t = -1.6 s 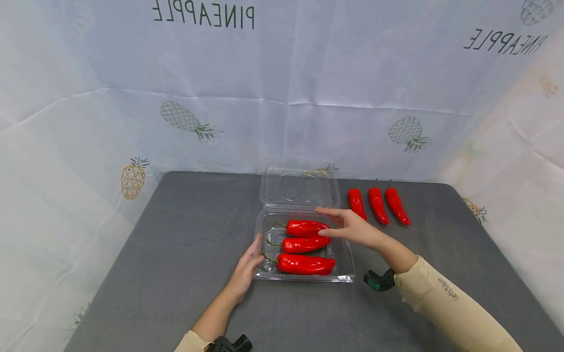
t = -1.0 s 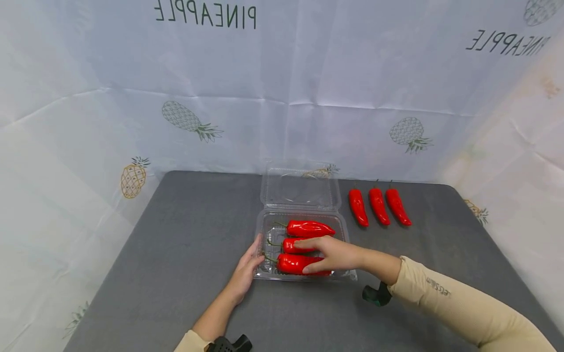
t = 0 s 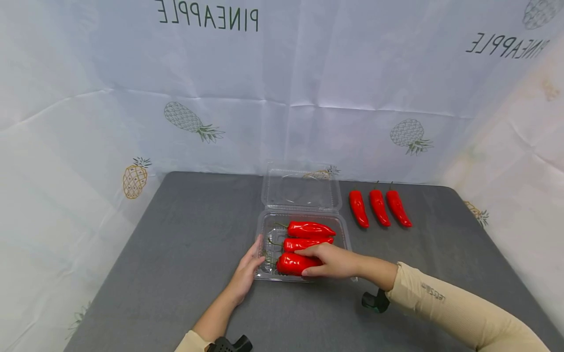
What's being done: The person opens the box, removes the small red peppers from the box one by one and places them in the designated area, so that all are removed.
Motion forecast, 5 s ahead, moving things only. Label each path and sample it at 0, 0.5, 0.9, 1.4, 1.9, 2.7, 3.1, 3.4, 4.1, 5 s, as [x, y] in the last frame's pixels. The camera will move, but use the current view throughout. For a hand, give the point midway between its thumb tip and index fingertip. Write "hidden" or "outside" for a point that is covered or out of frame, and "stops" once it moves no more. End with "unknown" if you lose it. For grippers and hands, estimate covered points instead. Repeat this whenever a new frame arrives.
red pepper: [303, 263] [315, 255] [328, 240] [357, 227] [380, 218] [408, 202] [421, 199] [426, 200] [431, 206] [423, 206]
right hand: [298, 268] [310, 256] [325, 240] [358, 219] [385, 210] [415, 193] [428, 193] [433, 195] [437, 201] [431, 204]

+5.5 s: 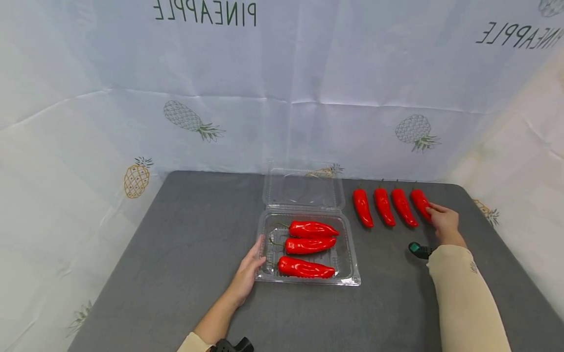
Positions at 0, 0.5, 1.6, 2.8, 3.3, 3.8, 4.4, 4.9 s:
red pepper: [306, 269] [306, 269] [306, 269] [306, 269] [304, 268] [304, 270] [305, 269] [313, 258]

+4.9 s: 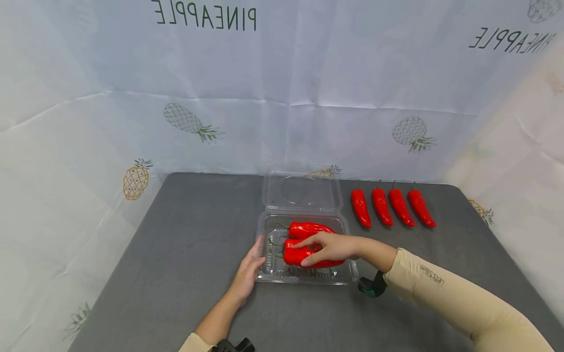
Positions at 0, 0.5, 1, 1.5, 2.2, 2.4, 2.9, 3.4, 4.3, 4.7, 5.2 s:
red pepper: [313, 258] [327, 246] [340, 246] [359, 243] [386, 256] [383, 260] [374, 261] [372, 264] [375, 270] stops
right hand: [298, 260] [320, 238] [335, 234] [358, 230] [392, 244] [388, 248] [380, 252] [377, 257] [378, 250] [360, 240] [328, 239]

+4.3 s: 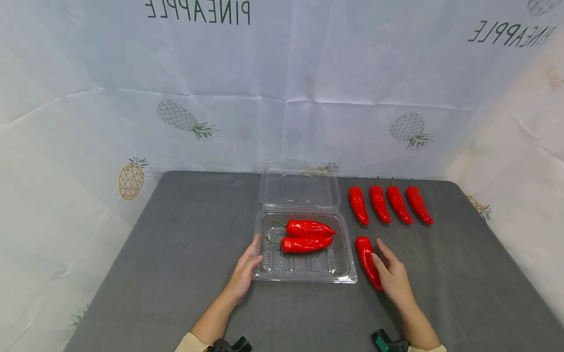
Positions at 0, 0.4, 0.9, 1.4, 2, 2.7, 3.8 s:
red pepper: [306, 244] [306, 244] [306, 244] [304, 245] [303, 249] [305, 247] [338, 257]
right hand: [376, 248] [358, 238] [325, 238] [305, 249] [297, 254] [294, 249] [330, 248]

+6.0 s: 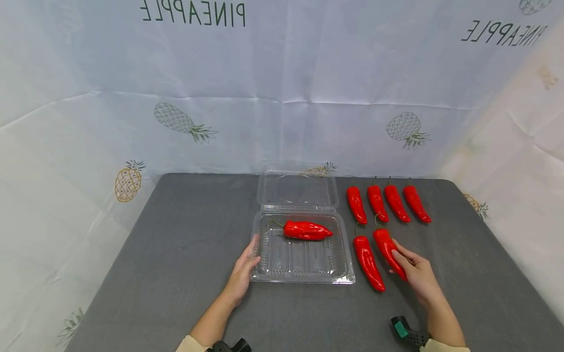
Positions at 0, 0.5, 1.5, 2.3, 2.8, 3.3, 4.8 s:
right hand: [396, 247] [390, 252] [393, 253] [393, 252] [396, 241] [368, 217] [294, 236]

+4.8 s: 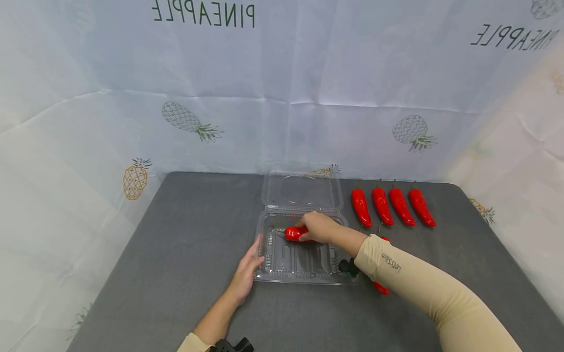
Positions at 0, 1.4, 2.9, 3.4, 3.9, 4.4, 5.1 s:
red pepper: [306, 235] [312, 233] [364, 257] [401, 252] [415, 257] [411, 260] [412, 261]
right hand: [298, 237] [299, 231] [361, 246] [402, 237] [416, 245] stops

